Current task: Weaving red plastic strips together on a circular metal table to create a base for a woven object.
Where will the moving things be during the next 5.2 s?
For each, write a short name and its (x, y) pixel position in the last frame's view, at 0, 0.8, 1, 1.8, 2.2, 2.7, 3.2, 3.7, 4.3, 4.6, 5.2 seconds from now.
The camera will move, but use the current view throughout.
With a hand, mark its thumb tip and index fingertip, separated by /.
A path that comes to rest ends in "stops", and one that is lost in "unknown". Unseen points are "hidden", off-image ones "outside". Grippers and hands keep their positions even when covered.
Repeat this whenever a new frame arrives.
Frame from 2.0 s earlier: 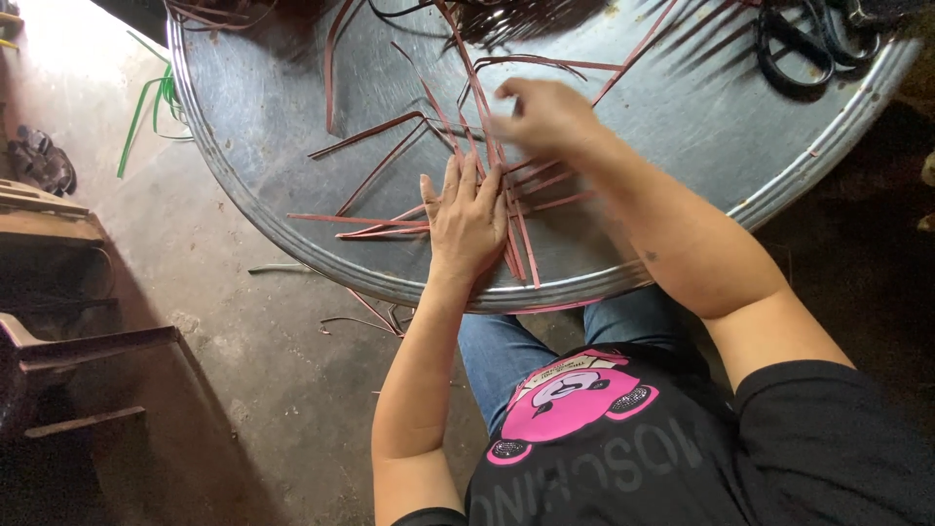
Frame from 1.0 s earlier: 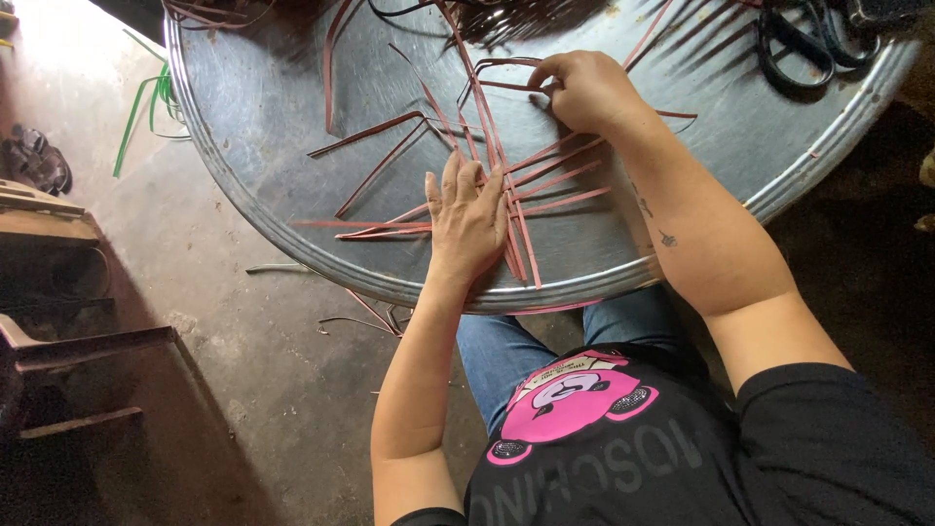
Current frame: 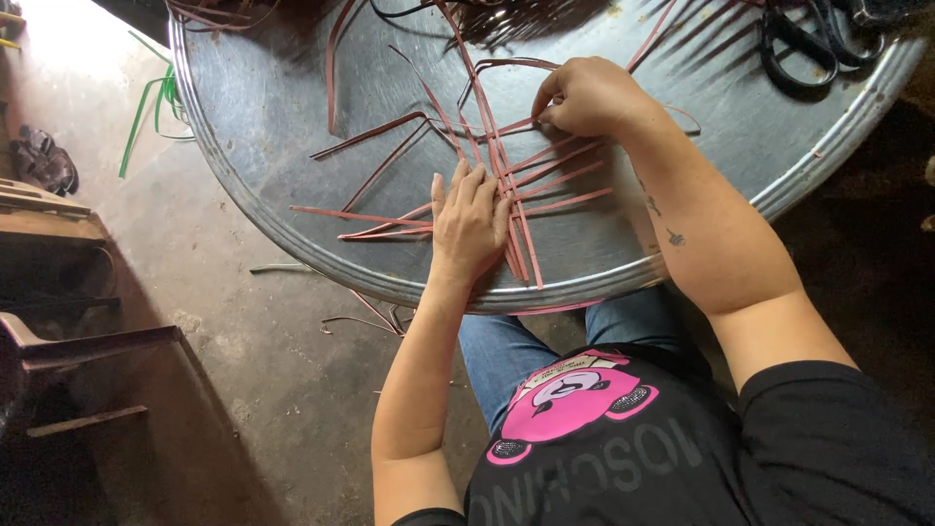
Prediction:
short red plastic strip: (562, 117) (560, 134) (559, 133) (558, 131) (549, 133) (569, 129) (564, 124) (574, 147) (582, 147) (578, 119) (577, 122)
left hand: (507, 200)/(495, 184) (508, 199)/(496, 194) (510, 199)/(494, 200) (521, 206)/(470, 187) (521, 206)/(473, 202) (510, 200)/(471, 187) (517, 206)/(470, 173) stops
right hand: (547, 116)/(535, 119) (544, 131)/(536, 135) (544, 135)/(536, 138) (527, 136)/(527, 139) (523, 142)/(519, 146) (486, 151)/(477, 152) (483, 157)/(483, 155) (486, 138)/(482, 135) (466, 129)/(469, 145) (468, 141)/(471, 150) (532, 129)/(535, 132)

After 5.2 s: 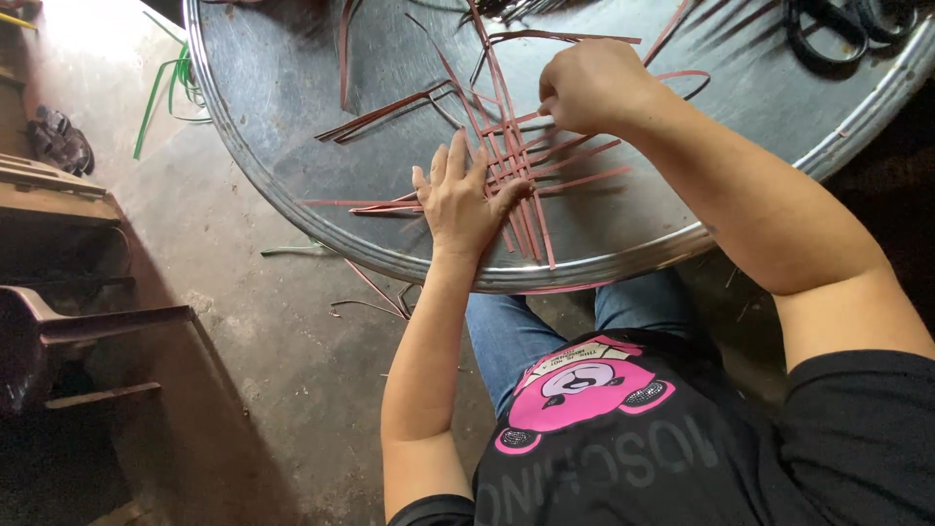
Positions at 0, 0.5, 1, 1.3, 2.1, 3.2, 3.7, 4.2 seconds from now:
short red plastic strip: (592, 96) (591, 102) (594, 90) (581, 97) (594, 88) (566, 82) (566, 88) (554, 104)
left hand: (530, 185)/(484, 155) (529, 186)/(482, 150) (525, 189)/(484, 152) (525, 189)/(485, 150) (525, 188)/(448, 131) (523, 188)/(438, 131) (525, 189)/(439, 129) (531, 193)/(463, 133)
right hand: (545, 104)/(549, 108) (559, 111)/(551, 114) (548, 106)/(541, 110) (539, 107)/(533, 115) (506, 118)/(500, 129) (492, 148)/(484, 139) (472, 148)/(476, 148) (524, 115)/(519, 108)

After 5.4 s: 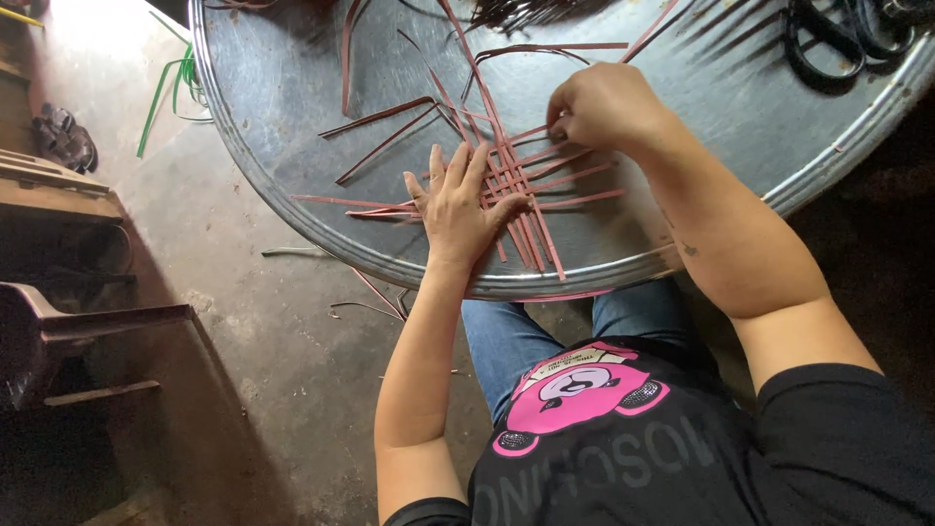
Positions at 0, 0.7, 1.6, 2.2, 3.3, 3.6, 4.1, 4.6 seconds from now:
short red plastic strip: (544, 130) (512, 140) (478, 153) (484, 156) (486, 161) stops
left hand: (528, 200)/(487, 146) (528, 200)/(485, 147) (528, 200)/(486, 146) (528, 199)/(467, 151) (528, 202)/(481, 169) (529, 203)/(482, 166) (525, 196)/(485, 159) (503, 225)/(489, 211)
right hand: (563, 126)/(554, 131) (548, 128)/(542, 120) (554, 69)/(554, 68) (523, 138)/(508, 137) (541, 141)/(518, 146) (533, 145)/(523, 146) (529, 188)/(527, 177) (528, 197)/(530, 190)

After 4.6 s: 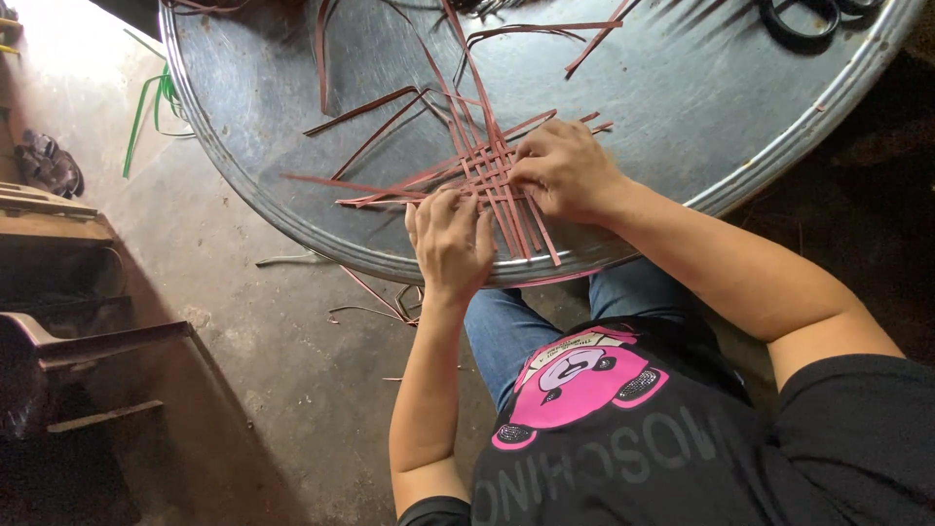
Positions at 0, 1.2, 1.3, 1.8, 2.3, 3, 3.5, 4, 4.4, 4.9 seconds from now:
left hand: (490, 211)/(475, 199) (460, 220)/(454, 201) (424, 229)/(420, 210) (494, 212)/(465, 190) (504, 212)/(469, 182) (508, 213)/(467, 187) (508, 215)/(466, 194) (509, 216)/(467, 201) (510, 211)/(465, 186) (509, 211)/(466, 171)
right hand: (514, 182)/(515, 175) (535, 196)/(513, 172) (538, 196)/(515, 171) (531, 172)/(523, 162) (515, 203)/(507, 173) (521, 204)/(505, 176) (520, 206)/(508, 178) (520, 206)/(510, 179) (522, 174)/(520, 162) (519, 175)/(509, 164)

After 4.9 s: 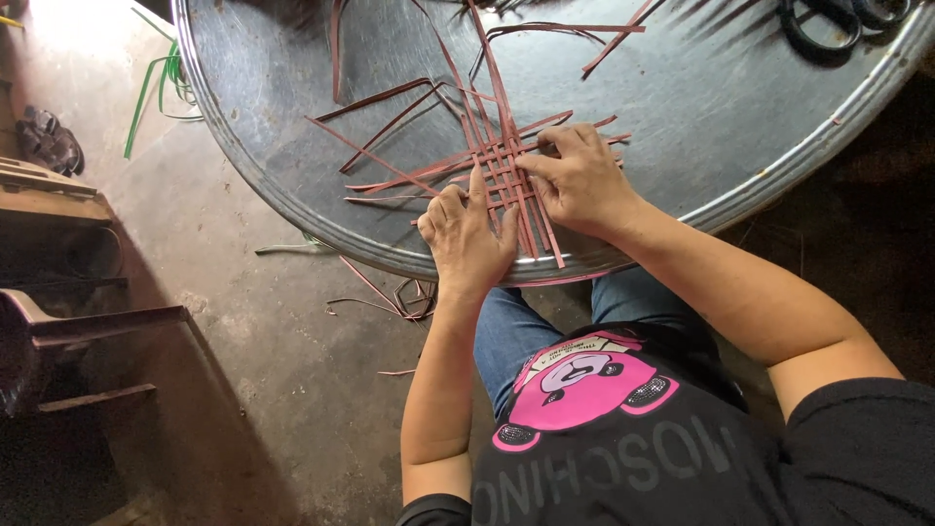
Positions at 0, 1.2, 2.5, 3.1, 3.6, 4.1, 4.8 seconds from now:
long red plastic strip: (628, 29) (628, 29) (628, 29) (628, 29) (655, 20) outside outside
left hand: (518, 210)/(477, 168) (511, 211)/(483, 158) (504, 198)/(464, 157) (513, 180)/(497, 145) (513, 179)/(499, 147) (514, 177)/(498, 147) (503, 176)/(490, 144)
right hand: (530, 174)/(521, 163) (525, 179)/(521, 139) (517, 173)/(520, 124) (586, 74)/(573, 64) (655, 22)/(642, 21) outside outside

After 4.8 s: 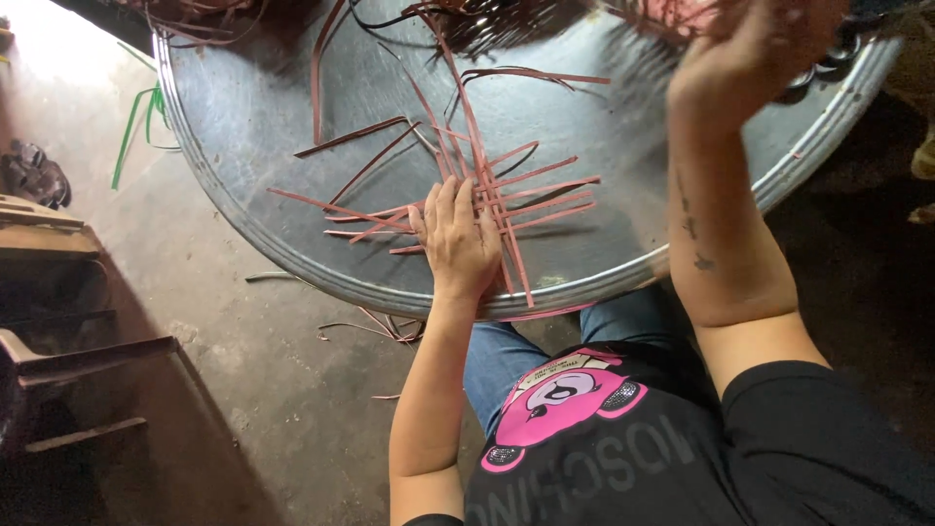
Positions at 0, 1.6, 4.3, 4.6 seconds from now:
long red plastic strip: (745, 29) (687, 72) (717, 210) (731, 217)
red woven basket piece: (694, 12) (684, 91) (693, 91) (693, 91)
left hand: (484, 215)/(470, 184) (494, 215)/(480, 190) outside (510, 344)/(521, 317)
right hand: outside (670, 74)/(688, 39) (588, 169)/(594, 141) (597, 170)/(603, 139)

